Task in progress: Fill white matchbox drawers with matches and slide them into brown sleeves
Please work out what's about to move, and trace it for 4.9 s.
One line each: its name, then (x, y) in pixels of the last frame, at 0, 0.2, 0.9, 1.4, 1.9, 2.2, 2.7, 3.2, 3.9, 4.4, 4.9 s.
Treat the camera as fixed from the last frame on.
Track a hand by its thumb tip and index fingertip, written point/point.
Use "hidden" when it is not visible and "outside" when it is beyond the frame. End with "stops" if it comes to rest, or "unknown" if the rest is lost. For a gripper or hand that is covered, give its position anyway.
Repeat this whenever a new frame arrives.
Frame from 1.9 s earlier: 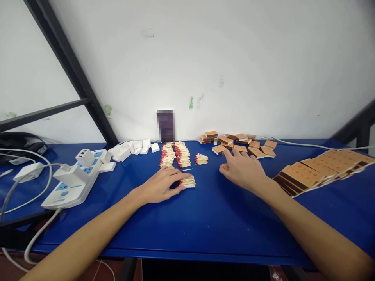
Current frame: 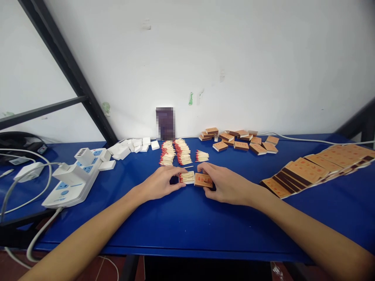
brown matchbox sleeve: (203, 180) (202, 178) (202, 175) (199, 179) (194, 183) (193, 182) (192, 183) (259, 184) (278, 183) stops
white matchbox drawer: (155, 145) (155, 145) (155, 145) (155, 145) (155, 145) (155, 145) (155, 145) (155, 145) (155, 145) (154, 144) (148, 153)
left hand: (185, 185)/(189, 173) (185, 185)/(189, 175) (183, 184)/(191, 179) (187, 185)/(188, 172) (189, 186)/(190, 176) (187, 178)/(189, 170) (189, 177)/(192, 172) (183, 169)/(180, 180) (156, 150)/(152, 153) (151, 154)/(158, 147) (150, 154)/(153, 153)
right hand: (208, 188)/(199, 175) (206, 185)/(198, 173) (205, 181)/(200, 174) (203, 185)/(197, 177) (197, 192)/(190, 183) (197, 189)/(190, 179) (195, 191)/(187, 180) (261, 191)/(254, 178) (250, 186)/(245, 180) (217, 153)/(212, 149) (203, 161)/(201, 161)

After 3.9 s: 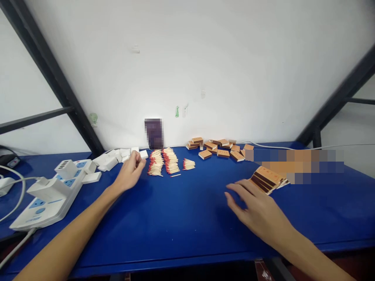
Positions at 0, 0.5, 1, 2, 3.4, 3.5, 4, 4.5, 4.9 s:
white matchbox drawer: (144, 154) (143, 155) (136, 164) (182, 196) stops
red-tipped match: hidden hidden hidden (187, 176) (180, 190) (181, 189) (187, 174) hidden hidden
left hand: (144, 160)/(140, 163) (140, 165)/(147, 157) (138, 165)/(142, 164) (173, 175)/(173, 174) (174, 196)/(175, 198) (174, 196)/(175, 198) (162, 179)/(165, 180) (160, 177)/(162, 177) (163, 176)/(163, 179)
right hand: (229, 191)/(225, 186) (202, 162)/(199, 158) (190, 170)/(188, 170) (194, 175)/(194, 178) (187, 186)/(178, 188) (186, 187)/(179, 190) (192, 178)/(184, 175) (187, 198)/(181, 195) (196, 170)/(192, 172)

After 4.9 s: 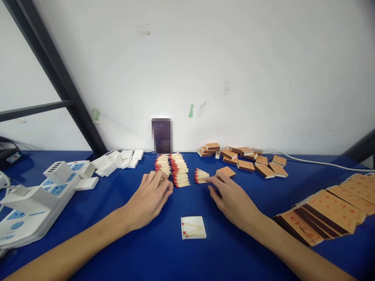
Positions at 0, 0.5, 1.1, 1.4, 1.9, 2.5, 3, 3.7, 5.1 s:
left hand: (170, 191)/(170, 193) (191, 219)/(194, 219) (171, 203)/(171, 206) (182, 214)/(181, 217) (186, 221)/(187, 214) (152, 192)/(156, 193) (158, 193)/(158, 197) (177, 204)/(182, 199) (161, 196)/(160, 193)
right hand: (212, 186)/(206, 186) (210, 184)/(207, 186) (204, 210)/(202, 216) (208, 211)/(203, 216) (211, 191)/(204, 189) (211, 189)/(204, 185) (209, 189)/(209, 196) (205, 195)/(199, 193) (199, 213)/(204, 221)

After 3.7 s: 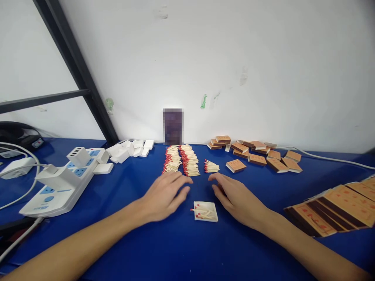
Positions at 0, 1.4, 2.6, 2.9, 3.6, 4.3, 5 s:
white matchbox drawer: (206, 212) (205, 212) (202, 208) (204, 199) (202, 207) (204, 200) (201, 202)
left hand: (188, 189)/(191, 185) (172, 182)/(170, 180) (195, 213)/(198, 210) (182, 186)/(185, 188) (176, 180)/(179, 181) (163, 178)/(160, 178) (168, 185)/(167, 184)
right hand: (214, 184)/(208, 181) (208, 198)/(212, 206) (203, 217)/(196, 195) (203, 208)/(198, 187) (206, 215)/(193, 203) (209, 203)/(200, 194) (206, 207)/(203, 207)

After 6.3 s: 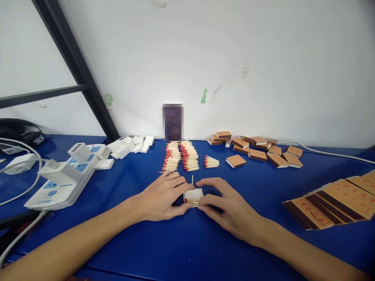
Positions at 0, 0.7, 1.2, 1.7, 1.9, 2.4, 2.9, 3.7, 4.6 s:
left hand: (192, 204)/(194, 192) (190, 203)/(195, 192) (195, 213)/(193, 197) (180, 191)/(177, 181) (162, 177)/(160, 176) (162, 175)/(159, 179) (189, 198)/(187, 198) (183, 185)/(182, 188) (170, 175)/(170, 178)
right hand: (204, 204)/(199, 208) (207, 196)/(202, 197) (203, 206)/(198, 207) (207, 185)/(200, 185) (199, 180)/(192, 180) (203, 199)/(203, 205) (216, 172)/(212, 169) (213, 179)/(213, 183) (207, 191)/(205, 194)

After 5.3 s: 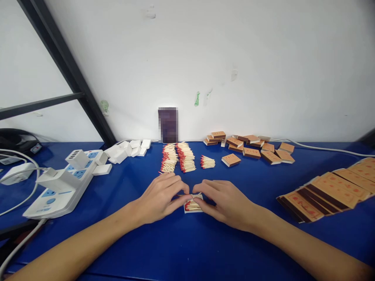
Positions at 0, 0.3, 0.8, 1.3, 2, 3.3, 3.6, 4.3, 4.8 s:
left hand: (190, 197)/(186, 196) (184, 187)/(181, 187) (176, 180)/(174, 182) (180, 183)/(177, 185) (161, 175)/(161, 175) (167, 175)/(164, 177) (179, 188)/(178, 188) (163, 177)/(161, 175) (165, 178)/(162, 181)
right hand: (197, 199)/(194, 197) (199, 201)/(197, 202) (204, 190)/(202, 187) (201, 185)/(198, 182) (205, 197)/(200, 196) (198, 195)/(196, 195) (199, 180)/(201, 190) (194, 193)/(198, 198) (197, 194)/(200, 200)

